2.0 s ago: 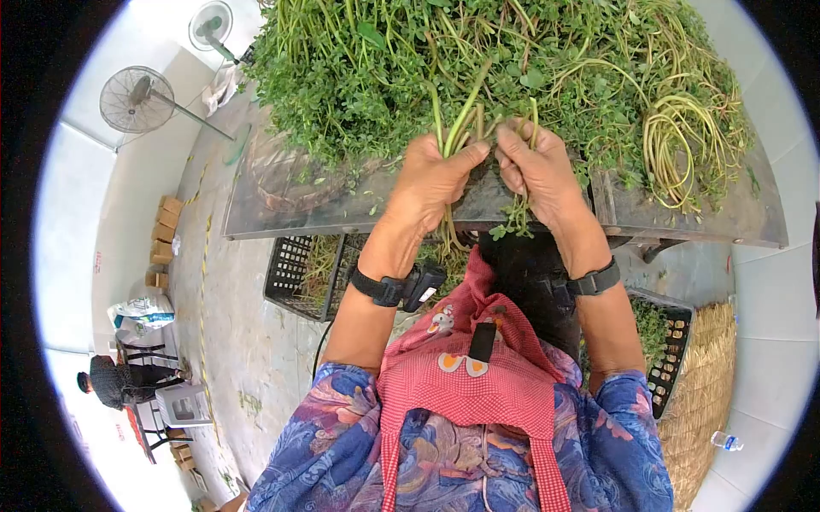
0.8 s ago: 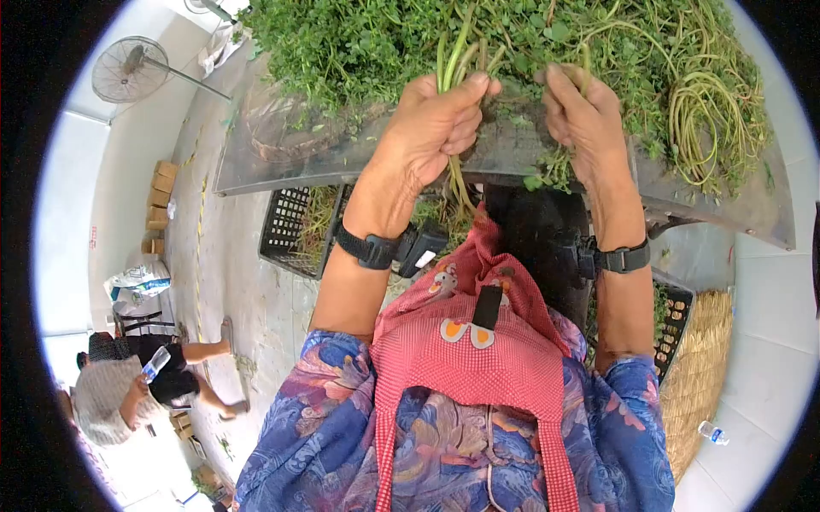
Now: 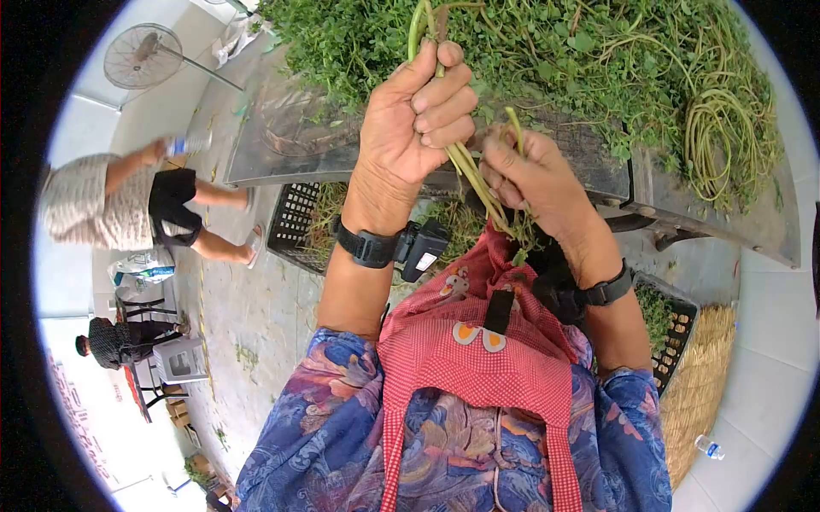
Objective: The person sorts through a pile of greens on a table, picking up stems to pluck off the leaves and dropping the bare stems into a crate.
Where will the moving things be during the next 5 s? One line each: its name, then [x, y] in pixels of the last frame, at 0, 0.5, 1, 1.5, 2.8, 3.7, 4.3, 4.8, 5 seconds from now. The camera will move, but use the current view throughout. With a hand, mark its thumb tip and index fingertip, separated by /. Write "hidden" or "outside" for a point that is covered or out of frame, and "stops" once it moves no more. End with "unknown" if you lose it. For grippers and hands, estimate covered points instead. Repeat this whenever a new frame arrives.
bunch of bare green stems: [452, 143] [477, 106] [471, 122] [480, 127] [338, 279] hidden hidden hidden hidden
small leafy sprigs with a pale stalk: [523, 211] [558, 173] [571, 166] [541, 230] [588, 242] [689, 304] hidden hidden hidden
left hand: [423, 44]/[446, 58] [504, 82]/[516, 99] [480, 62]/[500, 78] [424, 22]/[445, 29] [339, 286]/[332, 277] [386, 251]/[382, 241] [442, 257]/[443, 245] [498, 196]/[501, 190] [592, 140]/[590, 137]
right hand: [488, 138]/[487, 155] [557, 79]/[545, 95] [583, 81]/[575, 99] [512, 170]/[490, 172] [613, 173]/[600, 185] [710, 276]/[696, 282] [726, 292]/[728, 283] [750, 199]/[742, 199] [731, 196]/[733, 194]

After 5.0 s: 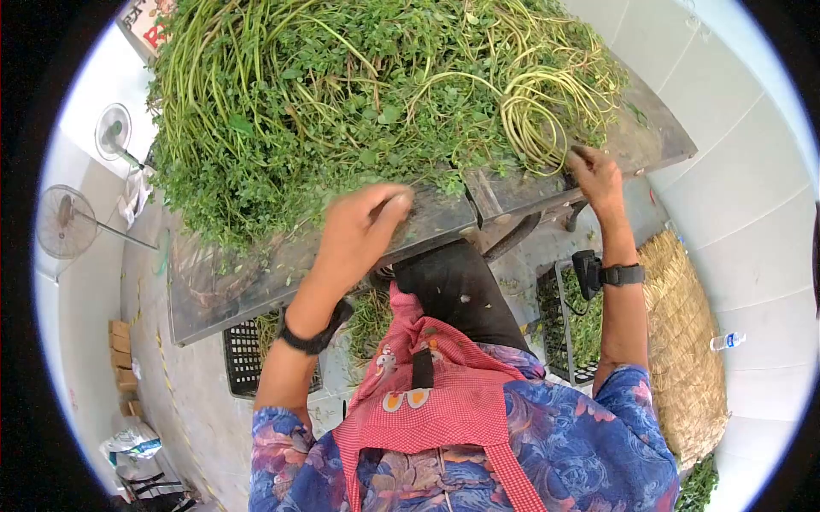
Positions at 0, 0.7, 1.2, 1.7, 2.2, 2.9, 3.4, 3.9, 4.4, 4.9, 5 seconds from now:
bunch of long leafy stems: [545, 102] [511, 83] [409, 104] [401, 127] [388, 133] [393, 138] [393, 149] [357, 205] [326, 177] [304, 183] [284, 187]
left hand: [403, 202]/[405, 198] [462, 94]/[461, 99] [319, 120]/[324, 126] [332, 161]/[341, 168] [326, 166]/[339, 170] [333, 167]/[350, 167] [331, 175]/[336, 185] [288, 226]/[298, 206] [271, 186]/[290, 157] [263, 148]/[283, 148] [225, 152]/[245, 151]
right hand: [573, 153]/[577, 149] [545, 165]/[557, 144] [544, 168]/[551, 145] [495, 181]/[495, 138] [402, 199]/[395, 178] [376, 218]/[378, 210] [409, 213]/[408, 214] [475, 147]/[477, 133] [336, 195]/[339, 166] [339, 202]/[341, 176] [378, 189]/[385, 151]

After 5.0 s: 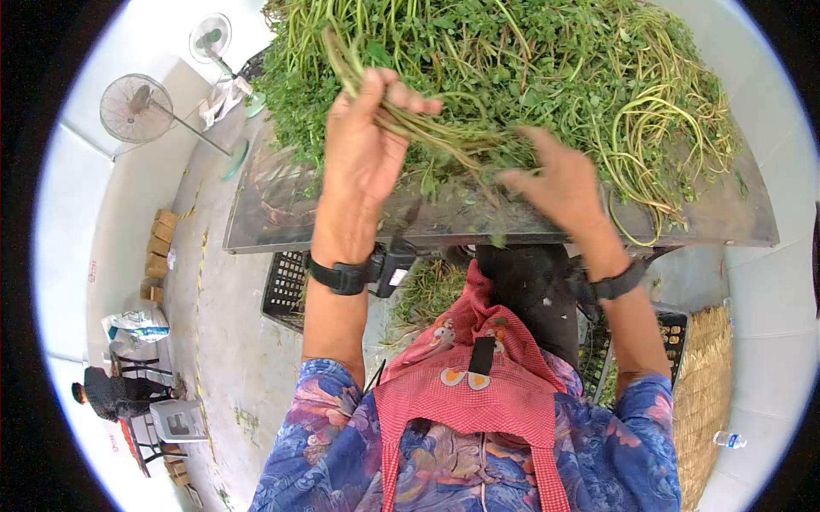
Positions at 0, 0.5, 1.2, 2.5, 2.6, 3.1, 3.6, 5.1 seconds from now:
bunch of long leafy stems: [423, 131] [407, 174] [417, 230] [458, 262] [456, 262] [454, 255] [438, 248] [449, 218]
handful of plucked leafy sprigs: hidden [549, 152] [534, 189] [553, 252] [553, 256] [516, 289] [594, 243] [525, 268]
left hand: [372, 71]/[395, 78] [333, 83]/[361, 111] [342, 131]/[371, 165] [417, 162]/[428, 199] [412, 160]/[426, 198] [401, 157]/[415, 191] [365, 154]/[382, 187] [406, 167]/[435, 182]
right hand: [511, 167]/[528, 133] [537, 144]/[531, 139] [541, 181]/[529, 191] [529, 240]/[513, 225] [507, 257]/[498, 243] [495, 270]/[496, 256] [597, 208]/[584, 216] [496, 260]/[493, 251]

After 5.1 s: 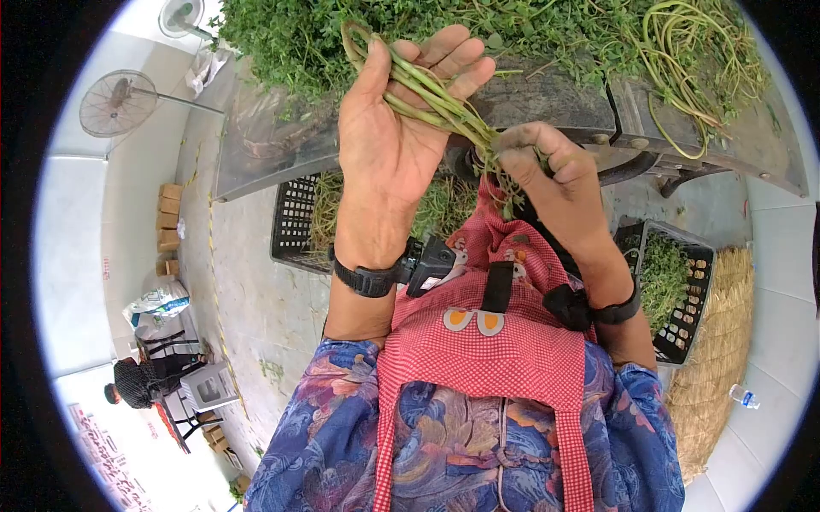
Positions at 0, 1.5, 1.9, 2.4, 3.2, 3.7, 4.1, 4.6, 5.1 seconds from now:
bunch of long leafy stems: [436, 100] [445, 108] [442, 116] [452, 111] [422, 108] [440, 117] [410, 116] [432, 123] [434, 141]
handful of plucked leafy sprigs: [545, 164] [590, 172] [595, 175] [547, 156] [611, 200] [562, 189] [626, 225] [589, 221] hidden
left hand: [374, 47]/[409, 53] [370, 55]/[410, 56] [365, 60]/[405, 59] [385, 59]/[426, 60] [336, 61]/[365, 56] [369, 63]/[396, 64] [328, 68]/[353, 65] [360, 53]/[387, 56] [330, 55]/[360, 66]
right hand: [505, 154]/[501, 144] [557, 153]/[544, 143] [584, 139]/[581, 145] [513, 139]/[506, 129] [605, 145]/[588, 149] [557, 123]/[534, 120] [631, 165]/[608, 188] [553, 145]/[539, 135] [659, 172]/[654, 167]

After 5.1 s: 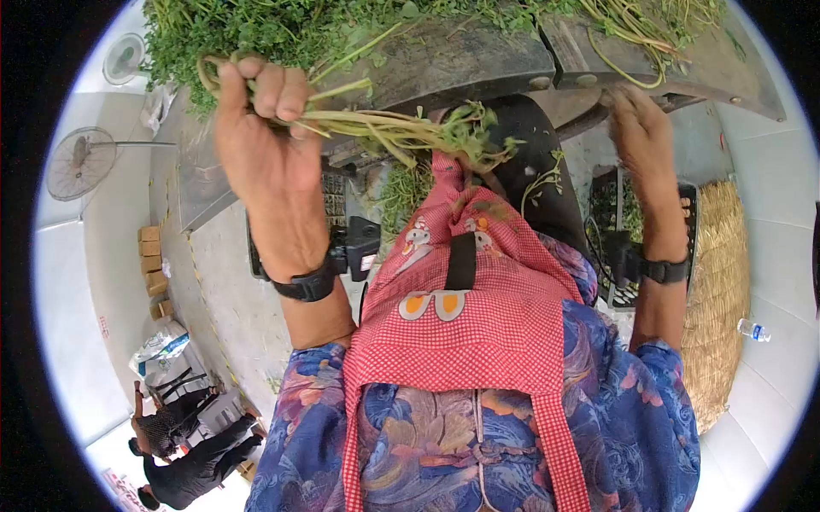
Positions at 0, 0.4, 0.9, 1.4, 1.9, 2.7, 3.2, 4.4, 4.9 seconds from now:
bunch of long leafy stems: [346, 123] [342, 118] [320, 129] [296, 124] [285, 119] [322, 127] [322, 127] [300, 155] [335, 168]
handful of plucked green leaves: hidden hidden hidden hidden hidden hidden [496, 137] [454, 232] [436, 246]
left hand: [228, 70]/[253, 72] [226, 71]/[245, 71] [208, 90]/[222, 92] [195, 104]/[207, 102] [201, 99]/[213, 98] [228, 96]/[247, 99] [229, 95]/[243, 96] [219, 148]/[232, 143] [242, 149]/[264, 158]
right hand: [613, 107]/[608, 103] [636, 189]/[641, 166] [633, 205]/[639, 193] [497, 192]/[497, 166] [436, 127]/[433, 86] [558, 64]/[560, 87] [468, 88]/[437, 97] [427, 202]/[415, 182] [425, 211]/[420, 221]

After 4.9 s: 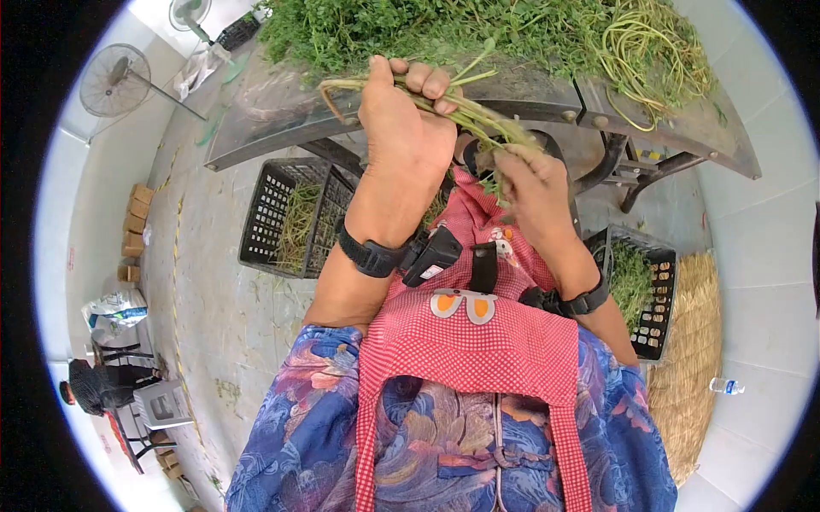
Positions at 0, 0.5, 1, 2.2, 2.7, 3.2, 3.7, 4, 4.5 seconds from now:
bunch of long leafy stems: [446, 102] [450, 85] [467, 95] [475, 105] [477, 115] [450, 131] [460, 128] [457, 134] [465, 137]
handful of plucked green leaves: [497, 188] [536, 212] [553, 134] [576, 135] [537, 123] [568, 171] [543, 161] [569, 160] [534, 170]
left hand: [377, 62]/[403, 69] [392, 49]/[435, 49] [428, 50]/[481, 51] [443, 54]/[477, 78] [442, 58]/[471, 83] [417, 33]/[416, 61] [432, 32]/[431, 65] [424, 23]/[419, 66] [421, 23]/[418, 77]
right hand: [499, 155]/[488, 167] [533, 176]/[512, 195] [522, 112]/[519, 97] [555, 120]/[543, 118] [518, 119]/[522, 119] [546, 146]/[534, 142] [515, 160]/[512, 161] [563, 131]/[558, 137] [503, 170]/[499, 164]

